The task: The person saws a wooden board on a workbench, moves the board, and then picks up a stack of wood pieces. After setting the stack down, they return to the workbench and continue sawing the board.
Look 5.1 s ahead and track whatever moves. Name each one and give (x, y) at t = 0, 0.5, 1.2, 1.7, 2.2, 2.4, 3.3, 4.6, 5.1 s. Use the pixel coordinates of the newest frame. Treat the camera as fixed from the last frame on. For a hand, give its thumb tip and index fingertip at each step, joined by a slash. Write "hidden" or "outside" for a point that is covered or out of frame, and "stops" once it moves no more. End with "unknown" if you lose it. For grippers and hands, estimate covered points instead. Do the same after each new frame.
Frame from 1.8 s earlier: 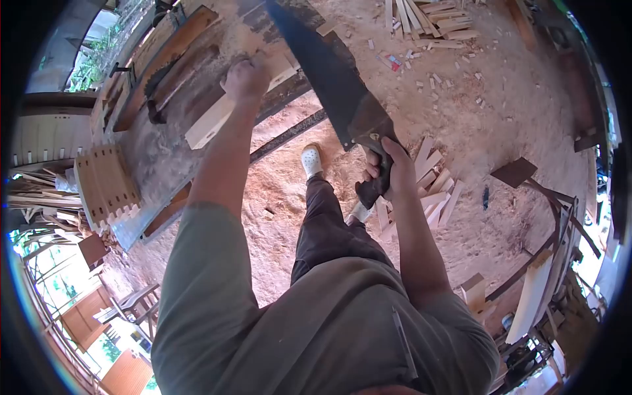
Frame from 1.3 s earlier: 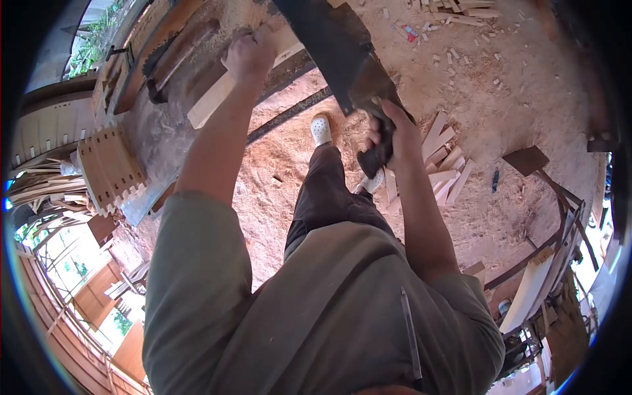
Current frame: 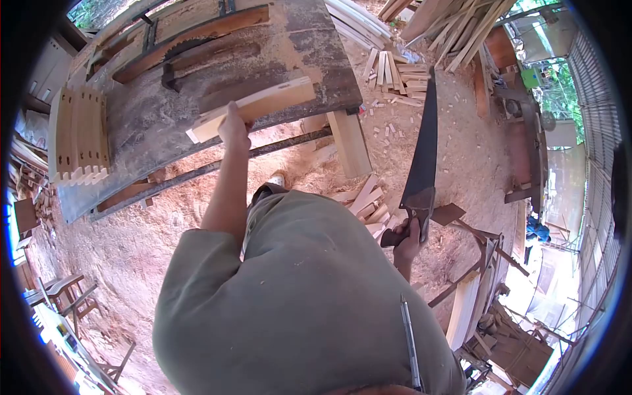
hand saw with dark handle: (422, 170) (387, 147) (345, 126) (350, 157) (347, 133) (351, 162) (340, 105) (349, 174) (340, 136)
pale wooden board with tenons: (252, 107) (267, 101) (264, 102) (261, 98) (254, 101) (259, 102) (261, 99) stops
left hand: (232, 100)/(238, 107) (247, 98)/(248, 104) (309, 75)/(289, 71) (313, 76)/(287, 61) (314, 74)/(287, 65) (309, 71)/(287, 71) (286, 72)/(277, 70) (283, 75)/(277, 76) (283, 75)/(279, 77)
right hand: (413, 221)/(415, 217) (391, 219)/(398, 204) (357, 190)/(370, 168) (360, 212)/(374, 187) (355, 178)/(366, 158) (364, 212)/(375, 191) (347, 149)/(357, 131) (363, 241)/(374, 219) (348, 184)/(358, 164)

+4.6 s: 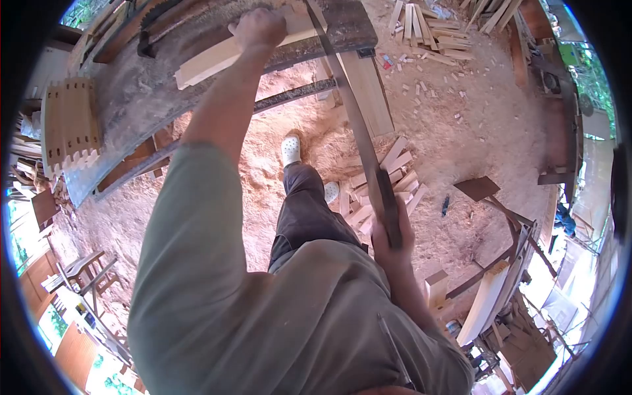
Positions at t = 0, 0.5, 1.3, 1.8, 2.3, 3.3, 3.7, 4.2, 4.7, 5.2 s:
hand saw with dark handle: (360, 133) (344, 81) (345, 83) (324, 23) (324, 35) (343, 71) (329, 5) (338, 53) (336, 13) (344, 77)
right hand: (375, 226)/(393, 196) (356, 147)/(371, 119) (359, 155)/(378, 122) (338, 76)/(349, 48) (336, 93)/(348, 68) (363, 141)/(372, 114) (332, 48)/(340, 32) (347, 114)/(355, 89) (344, 60)/(353, 43) (360, 143)/(371, 116)

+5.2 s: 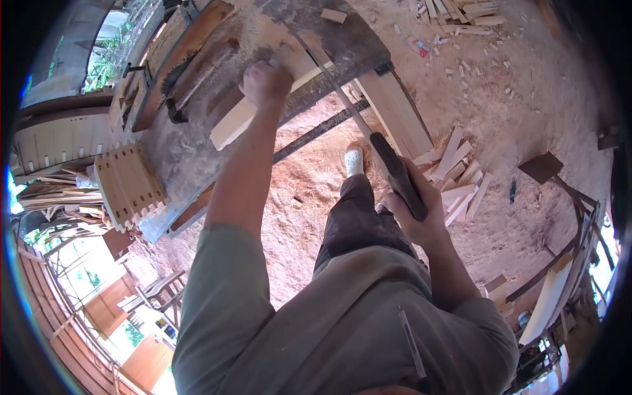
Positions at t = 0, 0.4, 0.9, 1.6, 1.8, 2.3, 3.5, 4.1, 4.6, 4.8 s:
hand saw with dark handle: (357, 117) (359, 65) (510, 144) (420, 105) (398, 98) (353, 103) (350, 118) (358, 127) (336, 100) (392, 178)
left hand: (268, 62)/(269, 68) (267, 58)/(270, 62) (279, 88)/(271, 96) (278, 76)/(272, 80) (274, 69)/(276, 81) (290, 40)/(285, 49) (301, 43)/(278, 48) (281, 46)/(281, 51) (278, 45)/(278, 51) (282, 48)/(281, 54)
right hand: (386, 185)/(394, 151) (397, 142)/(399, 118) (491, 215)/(493, 213) (435, 201)/(437, 193) (421, 195)/(425, 187) (394, 197)/(409, 158) (376, 179)/(390, 143) (383, 190)/(398, 156) (363, 156)/(374, 121) (417, 258)/(434, 226)

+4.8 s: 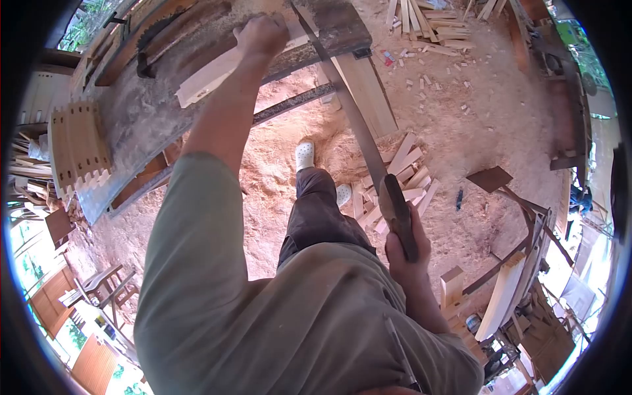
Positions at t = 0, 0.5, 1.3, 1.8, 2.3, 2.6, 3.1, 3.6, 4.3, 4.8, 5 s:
hand saw with dark handle: (365, 143) (361, 139) (361, 136) (337, 82) (325, 54) (368, 161) (363, 154) (365, 97) (334, 76) (320, 7) (325, 19)
right hand: (390, 226)/(407, 193) (387, 228)/(402, 197) (385, 226)/(401, 191) (351, 139)/(368, 106) (343, 115)/(356, 83) (387, 240)/(403, 208) (382, 234)/(394, 203) (377, 158)/(392, 127) (351, 137)/(360, 107) (324, 49)/(331, 32) (335, 66)/(344, 45)

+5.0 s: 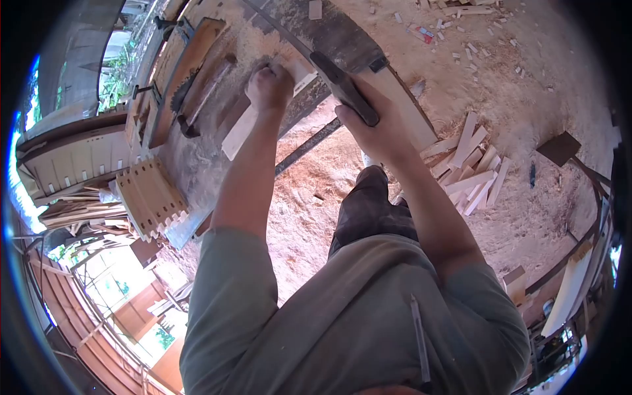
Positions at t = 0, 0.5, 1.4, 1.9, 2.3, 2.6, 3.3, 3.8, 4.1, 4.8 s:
hand saw with dark handle: (312, 59) (354, 118) (414, 105) (409, 94) (341, 93) (301, 90) (377, 111) (422, 143) (505, 246) (479, 380)
pale wooden board with tenons: (263, 107) (267, 102) (261, 111) (247, 151) (208, 202) (173, 206) (135, 207) stops
left hand: (273, 65)/(272, 67) (273, 63)/(271, 68) (279, 58)/(282, 62) (259, 147)/(260, 140) (222, 188)/(229, 188) (175, 191)/(182, 195) (144, 198)/(146, 197) (147, 184)/(145, 187) (221, 124)/(216, 123) (491, 292)/(486, 279)
right hand: (340, 109)/(345, 77) (384, 175)/(387, 139) (442, 189)/(443, 181) (441, 180)/(435, 182) (387, 157)/(382, 164) (352, 156)/(354, 152) (400, 185)/(399, 181) (415, 213)/(425, 202) (450, 294)/(483, 279) (422, 388)/(428, 380)

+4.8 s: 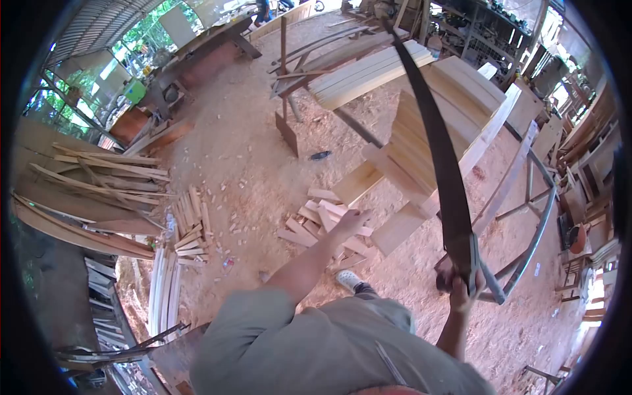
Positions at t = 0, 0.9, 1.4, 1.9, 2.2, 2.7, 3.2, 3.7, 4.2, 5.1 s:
hand saw with dark handle: (447, 178) (385, 190) (251, 234) (211, 326) (216, 350) (215, 360) (220, 357) (212, 361) (206, 363) (212, 361)
pale wooden board with square ends: (359, 182) (256, 238) (235, 377) (229, 390) (228, 385) stops
left hand: (370, 211)/(365, 219) (247, 233)/(253, 231) (232, 368)/(230, 367) (224, 385)/(232, 385) (220, 382)/(227, 382) (204, 361)/(214, 367) (202, 361)/(206, 371) (202, 361)/(206, 371) (204, 360)/(209, 369) (211, 373)/(213, 374)
right hand: (458, 279)/(458, 265) (415, 245)/(423, 220) (309, 241)/(306, 237) (252, 326)/(248, 321) (243, 350)/(233, 340) (240, 356)/(224, 345) (243, 352)/(228, 343) (233, 355)/(220, 346) (224, 358)/(212, 350) (231, 357)/(214, 349)

